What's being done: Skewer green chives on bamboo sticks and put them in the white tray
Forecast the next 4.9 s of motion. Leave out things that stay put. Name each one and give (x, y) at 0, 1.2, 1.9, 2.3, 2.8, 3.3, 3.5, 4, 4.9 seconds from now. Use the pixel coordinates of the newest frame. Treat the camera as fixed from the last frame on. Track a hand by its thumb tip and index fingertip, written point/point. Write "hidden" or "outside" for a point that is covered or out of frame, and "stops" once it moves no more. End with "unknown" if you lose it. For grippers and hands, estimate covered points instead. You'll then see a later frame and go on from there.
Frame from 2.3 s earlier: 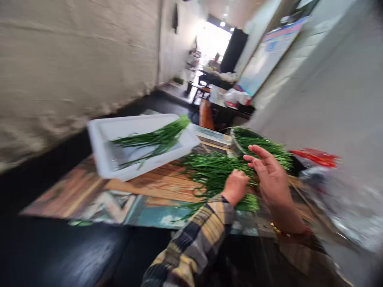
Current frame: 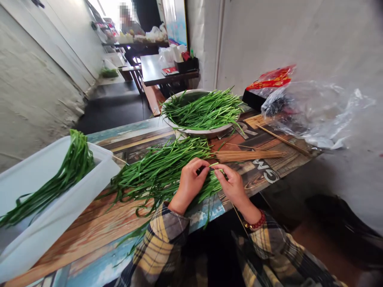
left hand: (208, 167)/(211, 169) (208, 167)/(211, 169) (209, 168)/(211, 171) (209, 168)/(211, 170) (209, 169)/(212, 172) (209, 170)/(212, 173) (210, 171)/(213, 173) (206, 175)/(215, 176) (192, 168)/(193, 171)
right hand: (217, 171)/(211, 169) (216, 172)/(210, 169) (216, 172)/(210, 170) (216, 173)/(210, 169) (217, 173)/(210, 170) (217, 173)/(217, 159) (216, 173)/(215, 165) (216, 173)/(216, 170) (216, 172)/(214, 168)

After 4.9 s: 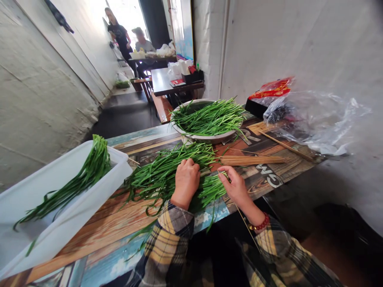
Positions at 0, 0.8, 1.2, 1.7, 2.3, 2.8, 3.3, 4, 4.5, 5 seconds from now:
green chive stalk: (187, 165) (201, 175) (201, 175) (202, 175) (202, 177) (203, 177) hidden hidden hidden hidden
left hand: (198, 170)/(199, 174) (212, 172)/(215, 173) (213, 172)/(216, 173) (213, 173)/(216, 173) (214, 174)/(216, 175) (214, 173)/(218, 173) (202, 164)/(207, 163) (207, 170)/(210, 169) (206, 170)/(206, 173) (201, 169)/(202, 172)

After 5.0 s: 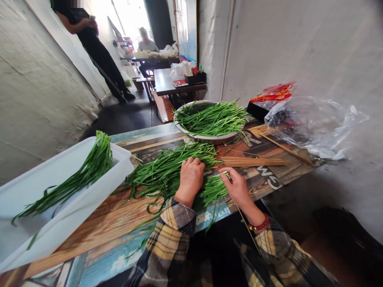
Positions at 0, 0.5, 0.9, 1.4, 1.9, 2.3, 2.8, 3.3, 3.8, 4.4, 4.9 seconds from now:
green chive stalk: hidden (195, 166) (202, 173) (204, 174) stops
left hand: (203, 168)/(203, 172) (205, 166)/(208, 167) (213, 169)/(215, 172) (216, 172)/(218, 173) stops

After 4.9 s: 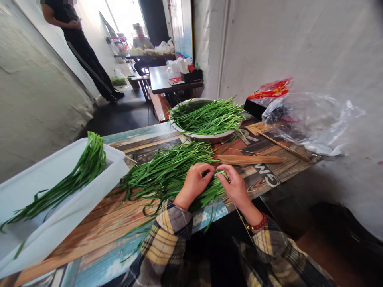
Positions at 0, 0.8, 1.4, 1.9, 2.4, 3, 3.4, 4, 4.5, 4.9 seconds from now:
green chive stalk: hidden hidden hidden (192, 167) (197, 170) (200, 173) (200, 173) (201, 174) (202, 176) hidden
left hand: (212, 173)/(215, 174) (214, 174)/(218, 176) (205, 170)/(208, 168) (204, 170)/(204, 173) (207, 169)/(210, 170) (211, 172)/(216, 171) (211, 172)/(216, 172) (212, 173)/(217, 172) (212, 174)/(218, 174) (213, 175)/(219, 175)

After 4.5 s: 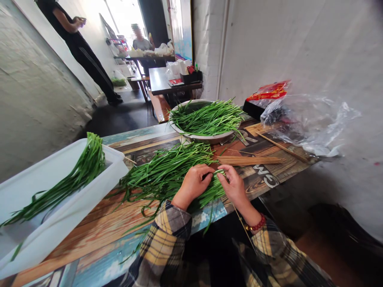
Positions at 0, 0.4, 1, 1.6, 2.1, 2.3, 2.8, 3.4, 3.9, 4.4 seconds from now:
green chive stalk: hidden hidden hidden hidden hidden hidden (193, 167) (198, 175) stops
left hand: (211, 175)/(217, 175) (212, 176)/(218, 175) (198, 163)/(202, 161) (205, 166)/(208, 165) (196, 162)/(200, 160) (203, 168)/(208, 169) (205, 172)/(205, 173) (210, 170)/(214, 170) (209, 172)/(213, 172) (210, 173)/(213, 174)

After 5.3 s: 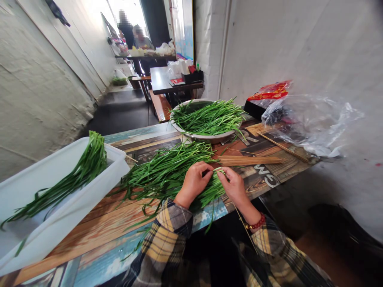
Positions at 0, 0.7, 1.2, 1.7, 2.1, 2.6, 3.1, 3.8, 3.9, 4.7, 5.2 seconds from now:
bamboo skewer: (237, 212) (237, 211) (237, 211) (236, 209) (237, 208) (239, 203) (236, 201) (234, 198) (235, 199) (229, 198) (232, 196)
left hand: (211, 172)/(214, 173) (213, 173)/(215, 177) (218, 173)/(215, 182) (218, 174)/(214, 182) (218, 173)/(215, 181) (212, 166)/(209, 174) (212, 166)/(207, 176) (213, 168)/(211, 177) (212, 168)/(210, 177) (211, 169)/(210, 175) (211, 168)/(210, 173)
right hand: (219, 173)/(216, 172) (219, 174)/(218, 171) (220, 173)/(218, 172) (224, 171)/(220, 175) (221, 171)/(217, 172) (224, 181)/(223, 187) (224, 184)/(222, 190) (227, 187)/(222, 190) (235, 184)/(229, 184) (214, 167)/(213, 170) (212, 165)/(212, 167)

